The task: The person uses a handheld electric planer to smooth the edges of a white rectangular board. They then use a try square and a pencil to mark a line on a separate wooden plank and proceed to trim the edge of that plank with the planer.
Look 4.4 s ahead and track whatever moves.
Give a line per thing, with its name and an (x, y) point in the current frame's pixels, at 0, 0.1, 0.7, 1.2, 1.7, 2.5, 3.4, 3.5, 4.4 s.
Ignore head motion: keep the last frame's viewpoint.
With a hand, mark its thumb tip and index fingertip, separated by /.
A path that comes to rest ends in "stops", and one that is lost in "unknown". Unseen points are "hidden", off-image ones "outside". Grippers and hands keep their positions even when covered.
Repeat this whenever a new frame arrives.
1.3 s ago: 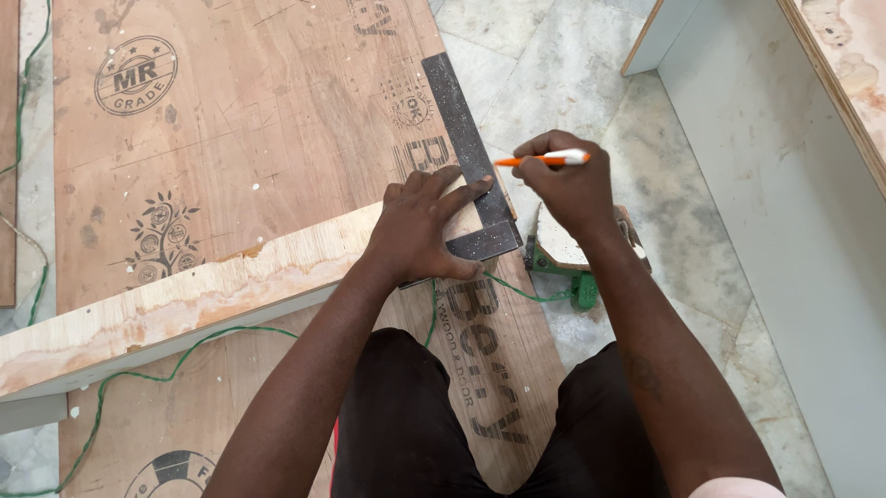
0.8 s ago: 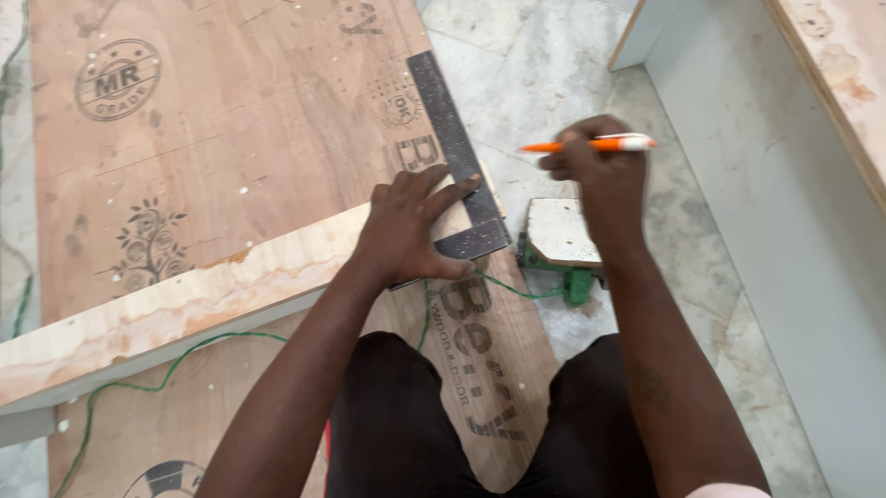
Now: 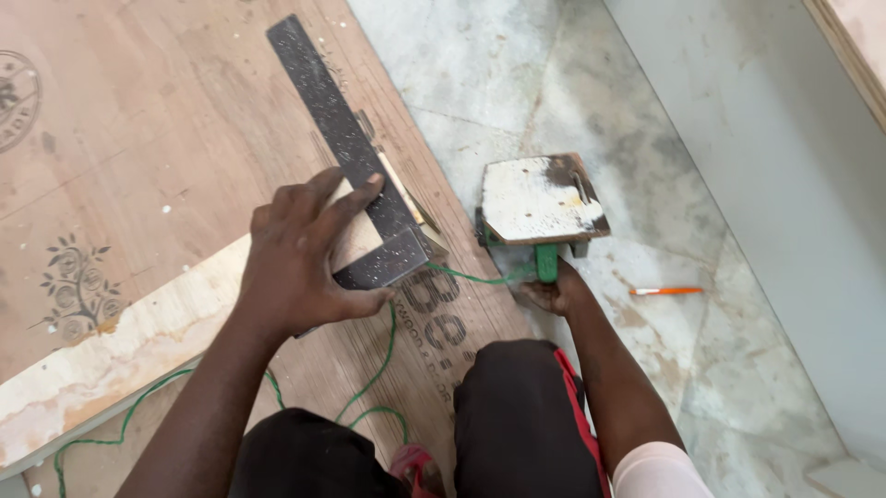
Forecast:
black metal try square: (360, 163) (359, 162) (360, 163) (361, 168) (361, 170) (357, 163) (359, 157) (359, 159) (357, 181)
green handheld electric planer: (543, 214) (543, 214) (543, 214) (543, 214) (543, 214) (543, 214) (557, 208) (555, 201) (635, 245)
left hand: (380, 304)/(372, 184) (377, 304)/(371, 184) (378, 306)/(373, 187) (393, 309)/(380, 193) (395, 306)/(381, 194) (383, 299)/(376, 191) (388, 296)/(377, 184) (392, 297)/(377, 186) (406, 306)/(386, 202)
right hand: (549, 252)/(535, 276) (545, 253)/(531, 278) (547, 252)/(536, 273) (561, 265)/(554, 290) (410, 255)/(402, 266) (418, 249)/(398, 269) (571, 239)/(571, 234) (577, 234)/(576, 229) (668, 286)/(692, 220)

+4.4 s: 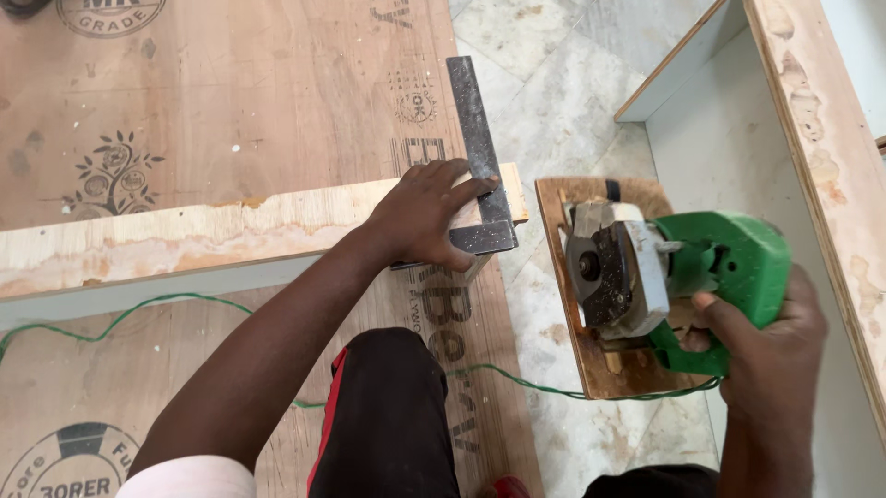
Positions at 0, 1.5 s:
green handheld electric planer: (658, 284) (645, 265)
right hand: (700, 293)/(729, 255) (679, 288)/(699, 235)

